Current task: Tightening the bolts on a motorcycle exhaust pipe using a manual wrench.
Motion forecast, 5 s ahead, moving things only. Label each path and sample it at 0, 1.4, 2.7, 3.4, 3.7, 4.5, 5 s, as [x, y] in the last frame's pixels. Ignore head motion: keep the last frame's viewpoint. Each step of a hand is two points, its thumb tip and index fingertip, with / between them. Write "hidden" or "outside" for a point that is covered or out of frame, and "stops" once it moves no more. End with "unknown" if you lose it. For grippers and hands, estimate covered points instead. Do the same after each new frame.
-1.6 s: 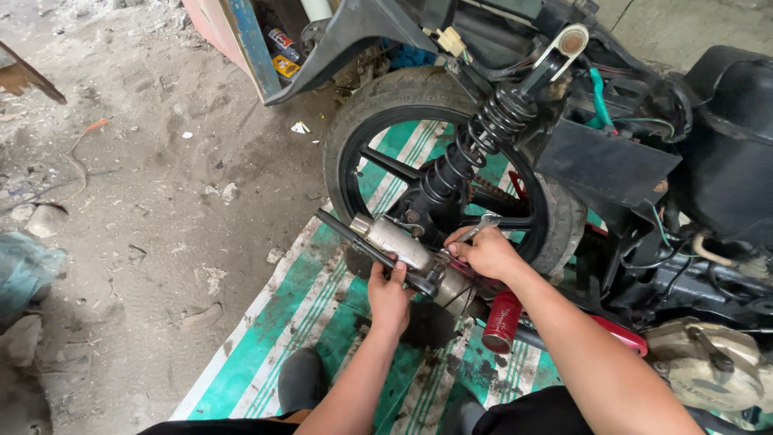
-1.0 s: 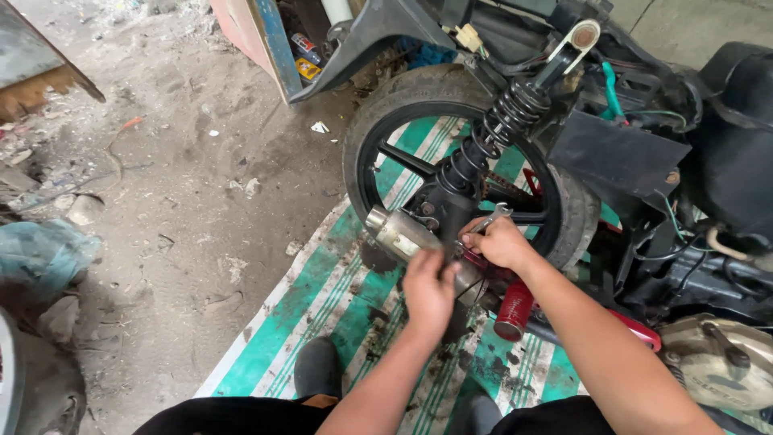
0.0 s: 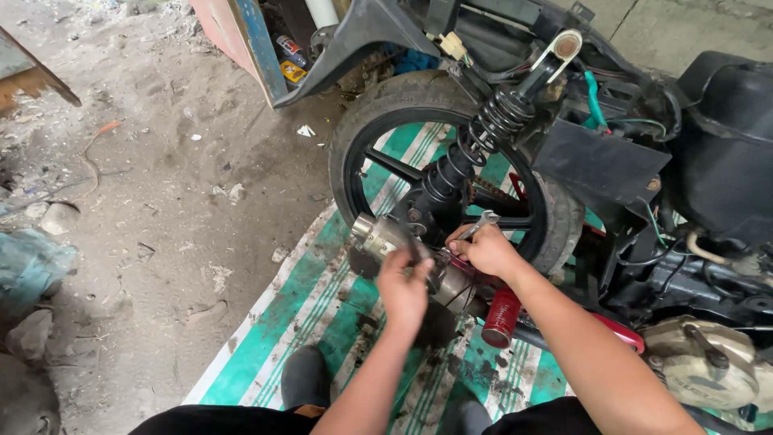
black ratchet wrench: [413, 242] [496, 275] [402, 235] [390, 242] [515, 286] [514, 286] [428, 233]
left hand: [433, 263]/[424, 255] [471, 287]/[467, 272] [430, 257]/[422, 251] [422, 257]/[413, 253] [477, 288]/[476, 275] [477, 286]/[476, 274] [444, 265]/[435, 255]

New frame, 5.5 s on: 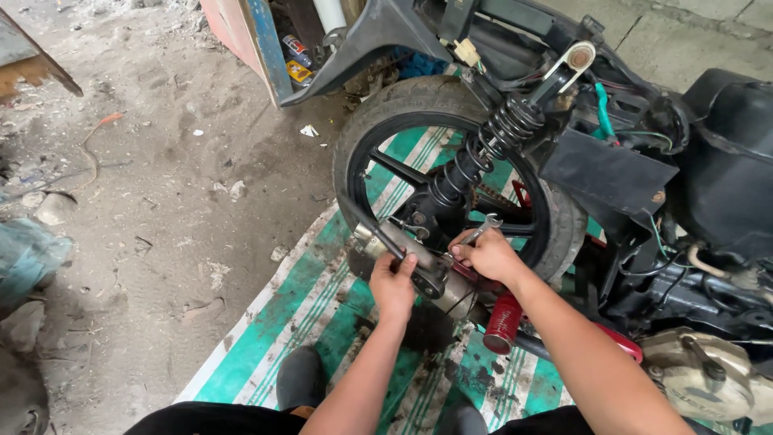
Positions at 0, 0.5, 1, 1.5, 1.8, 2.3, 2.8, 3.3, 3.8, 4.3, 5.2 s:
black ratchet wrench: [390, 247] [497, 279] [422, 242] [410, 239] [428, 237] [403, 239] [514, 300] [420, 240] [401, 238] [499, 279] [445, 239]
left hand: [417, 259]/[408, 256] [473, 286]/[470, 273] [442, 266]/[431, 262] [437, 262]/[427, 256] [446, 267]/[436, 263] [434, 261]/[425, 256] [472, 293]/[477, 279] [440, 263]/[429, 259] [431, 259]/[422, 254] [470, 283]/[470, 271] [451, 268]/[443, 260]

